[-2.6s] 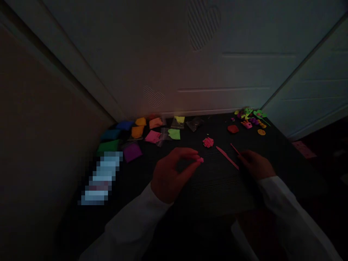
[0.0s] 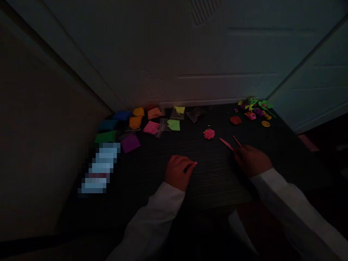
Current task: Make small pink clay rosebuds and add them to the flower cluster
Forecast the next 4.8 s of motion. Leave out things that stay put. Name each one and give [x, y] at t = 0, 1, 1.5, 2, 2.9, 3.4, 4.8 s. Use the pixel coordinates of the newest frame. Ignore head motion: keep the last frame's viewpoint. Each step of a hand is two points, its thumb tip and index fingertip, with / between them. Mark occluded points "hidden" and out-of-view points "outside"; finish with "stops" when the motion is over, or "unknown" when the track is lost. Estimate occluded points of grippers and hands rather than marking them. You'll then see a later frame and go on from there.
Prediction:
flat pink clay knife: [231, 148] [205, 172] stops
right hand: [235, 154]/[235, 153] [211, 182]/[205, 173] [212, 182]/[205, 173] [211, 183]/[205, 172] [208, 184]/[203, 174] [208, 183]/[202, 174] [210, 182]/[204, 172]

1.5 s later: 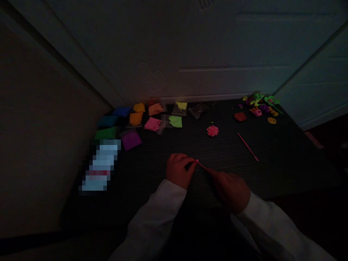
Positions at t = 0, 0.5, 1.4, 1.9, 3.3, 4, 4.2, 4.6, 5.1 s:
flat pink clay knife: [207, 170] [207, 169] [207, 172] [207, 172] [207, 170] [205, 170] [205, 170] [206, 168] [227, 152]
left hand: [196, 163]/[196, 161] [193, 165]/[192, 162] [195, 163]/[195, 162] [195, 163]/[195, 162] [194, 163]/[194, 162] [193, 163]/[194, 161] [193, 164]/[194, 163] [186, 162]/[187, 161] [186, 148]/[185, 148]
right hand: [215, 180]/[207, 171] [214, 181]/[207, 170] [212, 183]/[206, 172] [211, 182]/[205, 172] [213, 180]/[207, 170] [208, 177]/[202, 169] [209, 178]/[203, 170] [212, 178]/[207, 170] [231, 161]/[227, 153]

